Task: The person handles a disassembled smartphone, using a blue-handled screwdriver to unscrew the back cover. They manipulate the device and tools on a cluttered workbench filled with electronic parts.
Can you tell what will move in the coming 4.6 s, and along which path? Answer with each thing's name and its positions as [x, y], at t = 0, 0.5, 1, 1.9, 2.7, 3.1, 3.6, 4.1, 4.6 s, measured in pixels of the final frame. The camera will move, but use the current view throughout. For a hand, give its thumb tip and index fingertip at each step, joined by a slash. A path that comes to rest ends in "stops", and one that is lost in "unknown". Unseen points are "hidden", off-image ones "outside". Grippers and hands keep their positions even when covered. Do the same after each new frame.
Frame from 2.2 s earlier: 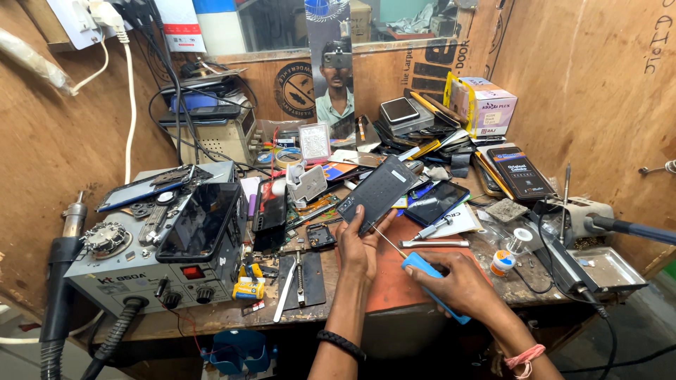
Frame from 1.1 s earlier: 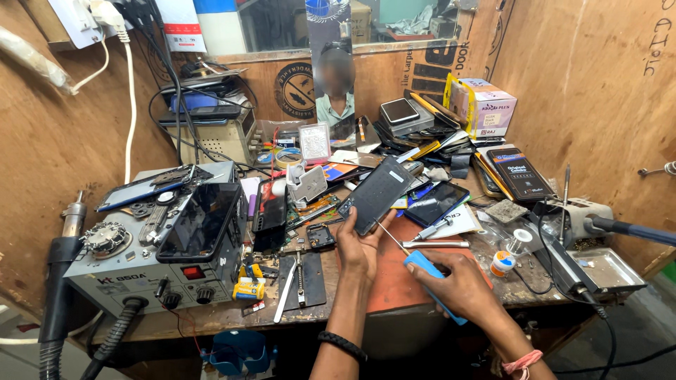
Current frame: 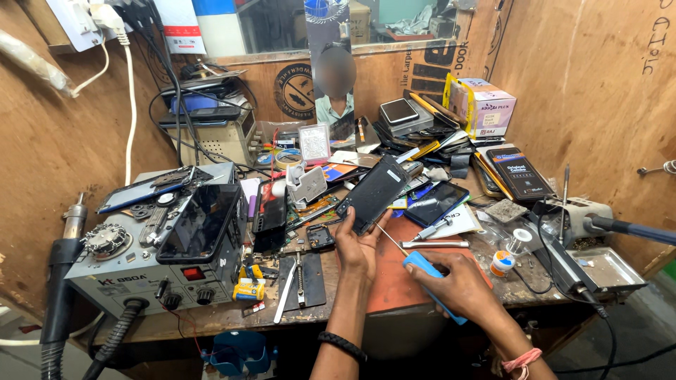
black smartphone: [373, 195] [371, 194] [373, 195] [375, 197] [383, 205] [374, 214] [380, 214] [380, 217] [384, 222]
left hand: [350, 207]/[362, 199] [348, 208]/[360, 199] [349, 208]/[361, 198] [348, 209]/[360, 201] [355, 210]/[363, 206] [342, 220]/[353, 214] [345, 221]/[352, 215] [342, 224]/[351, 221] [346, 227]/[360, 218]
right hand: [410, 268]/[409, 260] [408, 270]/[409, 258] [408, 272]/[407, 259] [406, 274]/[407, 259] [410, 277]/[416, 269] [411, 272]/[417, 253] [413, 278]/[424, 249] [411, 279]/[421, 251] [412, 279]/[415, 248]

